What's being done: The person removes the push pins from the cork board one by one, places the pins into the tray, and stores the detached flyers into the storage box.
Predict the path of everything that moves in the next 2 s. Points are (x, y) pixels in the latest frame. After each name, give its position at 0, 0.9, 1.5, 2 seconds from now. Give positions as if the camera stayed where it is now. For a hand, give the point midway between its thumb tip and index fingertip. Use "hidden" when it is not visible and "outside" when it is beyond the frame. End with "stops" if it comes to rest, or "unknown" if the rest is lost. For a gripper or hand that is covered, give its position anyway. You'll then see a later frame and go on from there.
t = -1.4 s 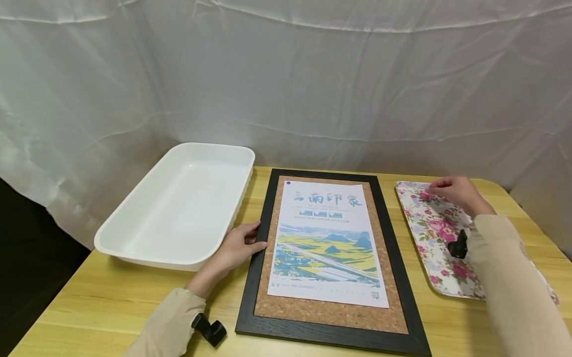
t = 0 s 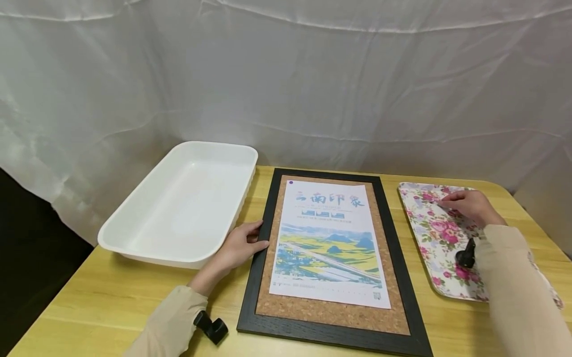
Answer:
right hand: (442, 203) (445, 198) (437, 182) (408, 171)

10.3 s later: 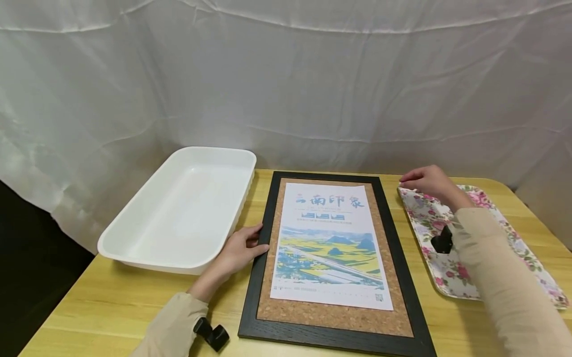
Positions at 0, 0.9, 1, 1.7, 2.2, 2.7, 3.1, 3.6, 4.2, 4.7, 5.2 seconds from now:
right hand: (401, 184) (432, 195) (439, 195) (450, 204) (450, 205) unknown

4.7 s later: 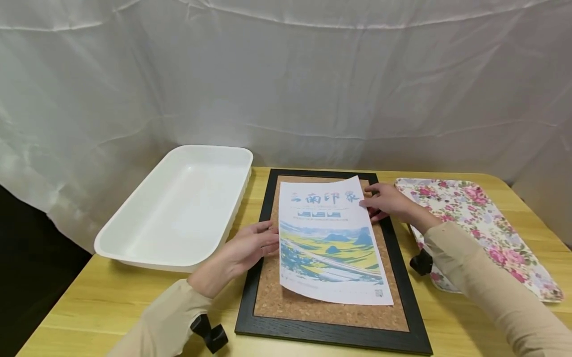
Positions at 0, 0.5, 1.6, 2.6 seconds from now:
landscape flyer: (327, 238) (333, 234) (329, 222) (301, 199)
left hand: (277, 229) (289, 247) (277, 247) (242, 222)
right hand: (364, 195) (365, 194) (372, 188) (351, 160)

